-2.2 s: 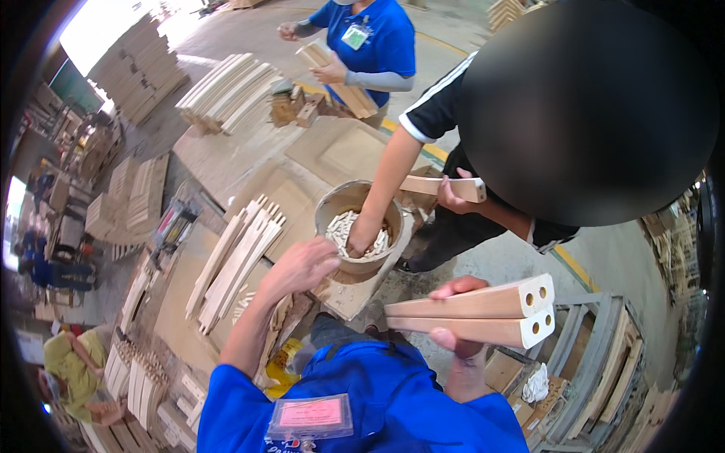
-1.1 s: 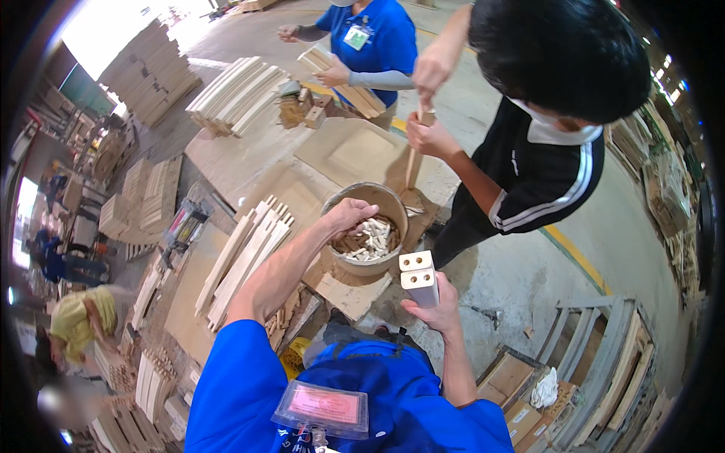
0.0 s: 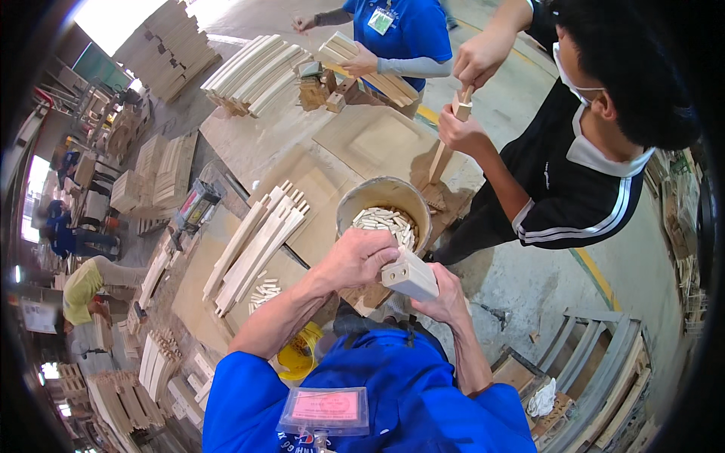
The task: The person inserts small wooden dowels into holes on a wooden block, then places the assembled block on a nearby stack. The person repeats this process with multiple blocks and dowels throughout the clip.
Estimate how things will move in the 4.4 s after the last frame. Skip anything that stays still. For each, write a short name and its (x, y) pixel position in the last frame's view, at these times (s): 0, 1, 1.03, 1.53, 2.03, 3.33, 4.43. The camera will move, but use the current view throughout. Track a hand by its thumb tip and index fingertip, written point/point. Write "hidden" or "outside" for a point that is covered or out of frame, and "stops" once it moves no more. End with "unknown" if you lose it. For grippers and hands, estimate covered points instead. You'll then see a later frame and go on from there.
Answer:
pair of long wooden blocks: (412, 277) (418, 265) (416, 264) (416, 261) (414, 274) (410, 257) (409, 250)
handful of small wooden dowels: (368, 236) (366, 255) (363, 253) (381, 247) (353, 227) (362, 243) (372, 213)
left hand: (397, 262)/(391, 259) (368, 224)/(377, 229) (367, 223)/(376, 230) (383, 246)/(388, 238) (368, 247)/(369, 247) (347, 237)/(342, 225) (378, 220)/(372, 218)
right hand: (413, 301)/(421, 271) (405, 300)/(403, 254) (403, 299)/(401, 253) (403, 296)/(400, 251) (406, 299)/(407, 261) (405, 279)/(426, 251) (401, 270)/(425, 246)

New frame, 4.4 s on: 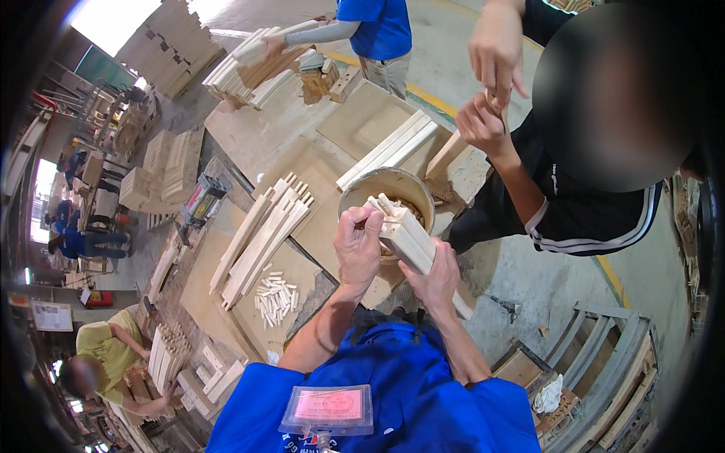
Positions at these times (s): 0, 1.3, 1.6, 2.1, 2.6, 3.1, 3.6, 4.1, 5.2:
pair of long wooden blocks: (413, 245) (423, 265) (411, 267) (411, 268) (504, 316) (459, 310) (444, 285) (439, 273) (439, 277)
handful of small wooden dowels: (373, 208) (399, 246) (379, 243) (381, 233) (583, 316) hidden hidden hidden hidden
left hand: (379, 216)/(372, 213) (416, 255)/(413, 245) (395, 262)/(389, 251) (392, 254)/(391, 250) (390, 228)/(391, 221) (392, 232)/(384, 235) (368, 221)/(375, 225) (392, 250)/(390, 247) (397, 253)/(396, 253)
right hand: (405, 265)/(430, 241) (417, 289)/(440, 264) (411, 288)/(431, 263) (409, 287)/(430, 263) (499, 310)/(519, 295) (500, 313)/(486, 304) (486, 280)/(468, 274) (478, 272)/(462, 266) (475, 273)/(464, 269)

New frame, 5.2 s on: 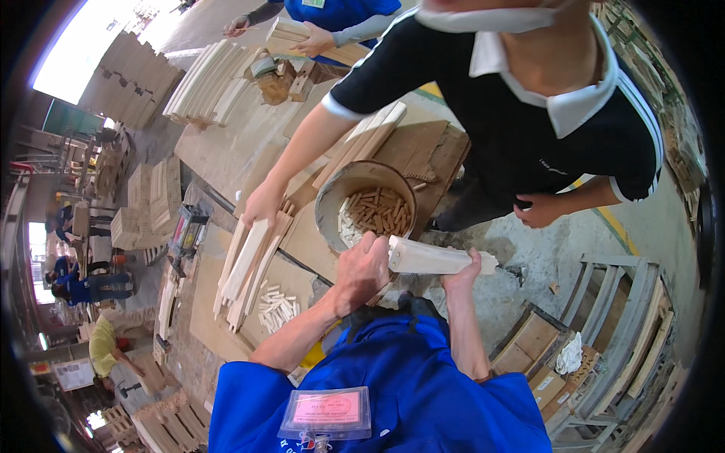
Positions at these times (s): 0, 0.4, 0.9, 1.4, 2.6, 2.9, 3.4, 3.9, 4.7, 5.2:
pair of long wooden blocks: (436, 258) (430, 250) (434, 246) (436, 253) (434, 257) (433, 266) (433, 263) (435, 266) (433, 270) (433, 277)
handful of small wooden dowels: (364, 240) (362, 237) (370, 249) (376, 242) (377, 252) (381, 272) (342, 281) (364, 282) (377, 275) (382, 273)
left hand: (384, 248)/(382, 248) (376, 237)/(371, 229) (382, 241)/(381, 240) (386, 243)/(386, 242) (382, 257)/(381, 254) (392, 274)/(389, 271) (357, 279)/(358, 268) (366, 288)/(364, 277) (381, 277)/(381, 269) (399, 246)/(398, 232)
right hand: (471, 248)/(460, 245) (469, 242)/(455, 239) (475, 240)/(458, 236) (479, 247)/(462, 242) (475, 250)/(463, 246) (474, 259)/(458, 254) (478, 253)/(463, 248) (476, 252)/(462, 249) (472, 253)/(459, 251) (482, 260)/(472, 258)

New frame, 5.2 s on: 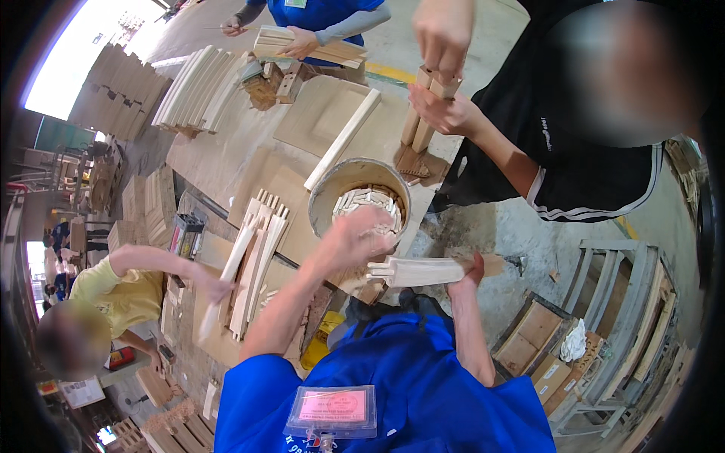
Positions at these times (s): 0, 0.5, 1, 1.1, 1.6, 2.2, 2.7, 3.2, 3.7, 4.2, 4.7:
pair of long wooden blocks: (431, 271) (447, 266) (448, 258) (448, 259) (456, 270) (461, 286) (318, 338) (282, 201) (224, 229) (270, 252) (257, 263)
handful of small wooden dowels: (378, 271) (401, 252) (397, 241) (397, 243) (395, 263) (387, 276) hidden hidden hidden hidden hidden
left hand: (392, 243)/(390, 229) (379, 219)/(378, 209) (409, 277)/(411, 265) (411, 282)/(414, 269) (404, 285)/(407, 287) (387, 291)/(394, 295) (285, 327)/(309, 316) (248, 375)/(255, 357) (250, 283)/(214, 260) (277, 295)/(250, 269) (222, 262)/(219, 257)
right hand: (478, 250)/(468, 248) (493, 261)/(475, 252) (491, 254)/(472, 244) (492, 254)/(473, 245) (503, 258)/(490, 250) (515, 282)/(503, 270) (287, 335)/(294, 268) (265, 244)/(265, 214) (233, 289)/(237, 244) (349, 315)/(362, 290) (253, 278)/(264, 268)

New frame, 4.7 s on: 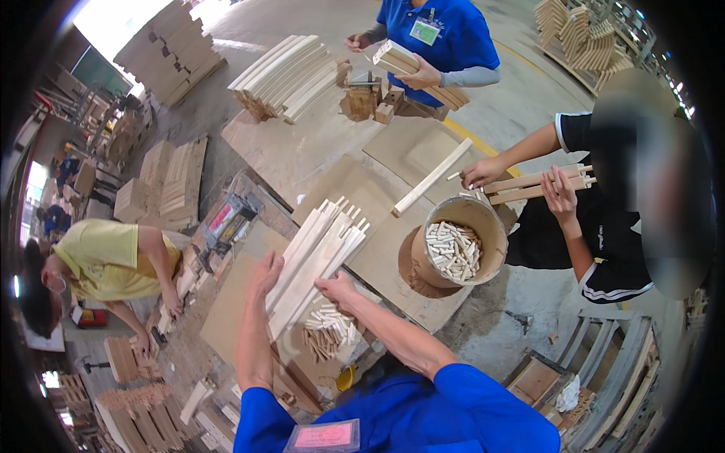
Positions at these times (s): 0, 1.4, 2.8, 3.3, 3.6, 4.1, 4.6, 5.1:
pair of long wooden blocks: (319, 270) (297, 262) stops
single long wooden block: (433, 177) (299, 291) (470, 290) (466, 305) (467, 309) (468, 315) (471, 321) (492, 309)
small wooden dowel: hidden hidden (483, 288) (483, 304) (485, 303) (481, 305) (484, 303) (521, 294)
left hand: (282, 256)/(275, 250) (324, 323)/(331, 297) (484, 285)/(487, 274) (489, 299)/(487, 294) (486, 299)/(487, 294) (486, 311)/(474, 304) (493, 299)/(486, 298) (442, 271)/(448, 266)
right hand: (313, 284)/(322, 277) (332, 304)/(325, 284) (480, 318)/(486, 293) (474, 329)/(481, 305) (473, 326)/(482, 305) (476, 327)/(483, 310) (482, 328)/(491, 313) (504, 317)/(508, 301)

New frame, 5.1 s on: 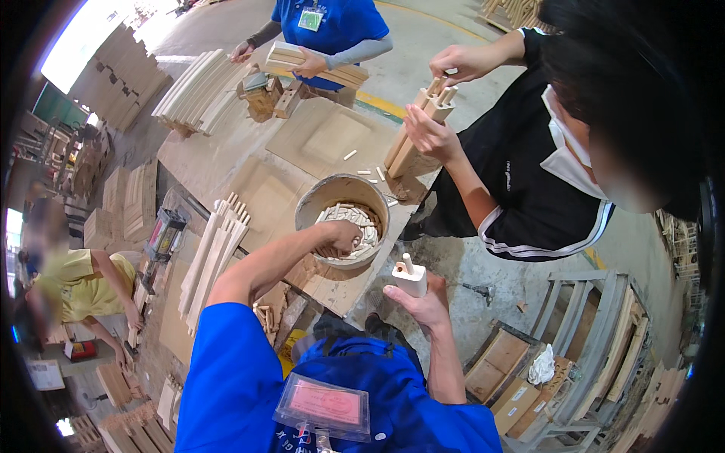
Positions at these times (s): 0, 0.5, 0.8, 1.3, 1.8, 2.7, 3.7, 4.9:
single long wooden block: (410, 281) (397, 272) (394, 276) (393, 295) (400, 300) (448, 306) (460, 311) (434, 291)
small wooden dowel: (408, 263) (394, 253) (387, 256) (365, 281) (385, 287) (537, 318) hidden hidden
small wooden dowel: hidden (329, 197) (366, 256) (369, 293) (388, 298) (535, 327) hidden hidden
small wooden dowel: hidden hidden hidden hidden hidden (362, 221) (411, 317) (391, 265)
left hand: (344, 250)/(353, 244) (338, 194)/(343, 200) (357, 246)/(369, 247) (355, 289)/(351, 282) (365, 271)/(365, 256) (357, 229)/(351, 238) (403, 324)/(385, 322) (364, 279)/(371, 279)
right hand: (386, 290)/(395, 272) (374, 284)/(383, 264) (372, 289)/(380, 267) (369, 308)/(378, 290) (381, 306)/(394, 292) (413, 294)/(421, 284) (470, 302)/(466, 296) (448, 283)/(441, 281)

